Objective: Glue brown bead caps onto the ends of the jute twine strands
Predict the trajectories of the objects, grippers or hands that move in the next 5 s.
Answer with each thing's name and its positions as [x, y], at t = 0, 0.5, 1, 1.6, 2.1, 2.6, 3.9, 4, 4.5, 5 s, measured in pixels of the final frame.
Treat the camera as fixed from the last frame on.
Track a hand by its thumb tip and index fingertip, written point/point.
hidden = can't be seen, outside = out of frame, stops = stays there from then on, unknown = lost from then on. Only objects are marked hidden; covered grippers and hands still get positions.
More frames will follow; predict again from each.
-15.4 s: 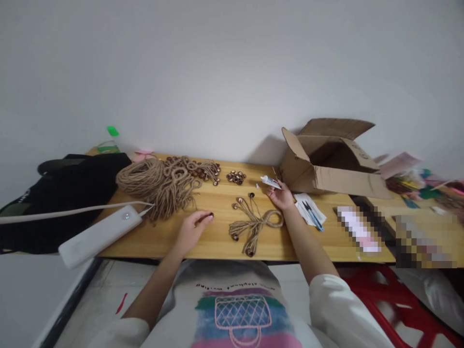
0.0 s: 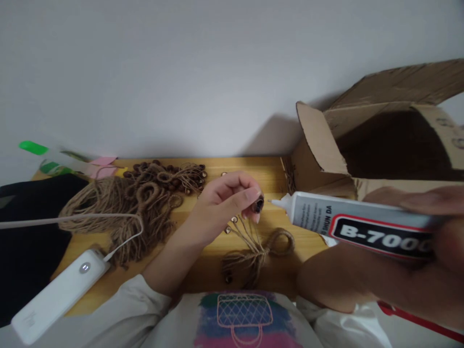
B-7000 glue tube: hidden [367, 231] [402, 226] [391, 228] [306, 258] [299, 277] [301, 295] [302, 294] [307, 296] [293, 287]
brown bead cap: [259, 204] [263, 203] [259, 203] [211, 216] [213, 232] [211, 227] [211, 233] stops
small white glue nozzle cap: hidden hidden hidden [259, 193] [259, 193] [259, 193] [259, 193] [259, 193] [254, 221] [247, 262]
left hand: [265, 189]/[257, 199] [267, 188]/[262, 198] [263, 189]/[259, 199] [214, 212]/[215, 210] [219, 235]/[214, 230] [209, 231]/[211, 225] [210, 228]/[212, 221] [216, 224]/[218, 220] [257, 198]/[263, 201] [251, 268]/[251, 266]

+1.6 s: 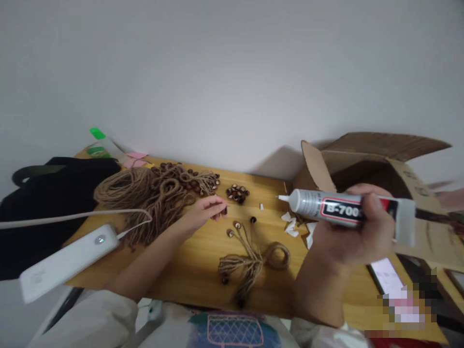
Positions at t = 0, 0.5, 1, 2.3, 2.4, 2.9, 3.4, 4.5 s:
B-7000 glue tube: [347, 209] [298, 258] [290, 277] [291, 301] [291, 299] [296, 302] [284, 291] [272, 286]
brown bead cap: [225, 210] [218, 230] [217, 226] [215, 233] stops
small white glue nozzle cap: [262, 206] [262, 206] [262, 206] [262, 206] [262, 206] [255, 228] [246, 261] [231, 270]
left hand: [230, 204]/[227, 207] [224, 232]/[219, 229] [215, 229]/[217, 223] [217, 226]/[218, 222] [222, 222]/[224, 221] [259, 210]/[263, 214] [249, 265]/[249, 264] [235, 275]/[236, 270]
right hand: [368, 199]/[357, 198] [311, 252]/[304, 251] [304, 273]/[299, 274] [302, 295]/[293, 292] [302, 295]/[294, 292] [307, 297]/[297, 293] [292, 280]/[286, 279] [281, 278]/[275, 276]

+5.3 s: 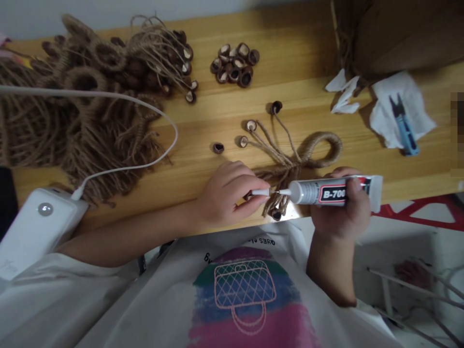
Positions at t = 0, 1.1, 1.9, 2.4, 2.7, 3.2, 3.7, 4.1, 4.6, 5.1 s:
B-7000 glue tube: [334, 193] [333, 193] [333, 193] [332, 192] [332, 193] [330, 191] [331, 72] [308, 77] [303, 77] [303, 77]
small white glue nozzle cap: [260, 192] [260, 192] [261, 192] [261, 192] [261, 191] [263, 191] [288, 35] [270, 40] [279, 28] [279, 28]
left hand: [267, 195]/[268, 191] [266, 195]/[267, 190] [266, 195]/[269, 192] [266, 195]/[268, 190] [268, 195]/[269, 190] [270, 200]/[264, 166] [244, 179]/[254, 168] [244, 181]/[255, 185] [252, 189]/[262, 199] [263, 202]/[267, 202]
right hand: [356, 179]/[335, 178] [354, 179]/[334, 179] [352, 180]/[332, 179] [352, 180]/[332, 179] [354, 181]/[335, 179] [359, 173]/[339, 173] [350, 61]/[345, 56] [322, 77]/[317, 78] [358, 130]/[351, 122] [345, 299]/[300, 234]

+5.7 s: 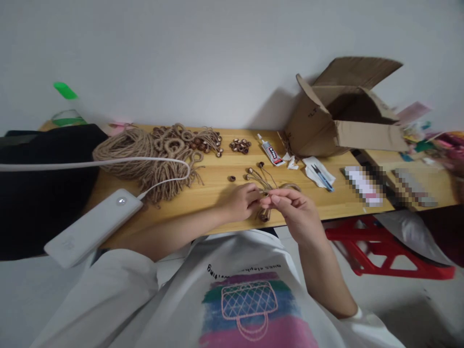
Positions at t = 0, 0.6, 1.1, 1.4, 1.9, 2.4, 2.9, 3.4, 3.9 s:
left hand: [262, 201]/[262, 202] [255, 196]/[261, 198] [254, 190]/[257, 193] stops
right hand: [273, 197]/[270, 193] [271, 183]/[267, 178] [270, 181]/[266, 176] [266, 183]/[264, 177] [277, 183]/[273, 179] [278, 181]/[274, 179] [277, 186]/[273, 179] [279, 181]/[275, 178] [282, 180]/[278, 179]

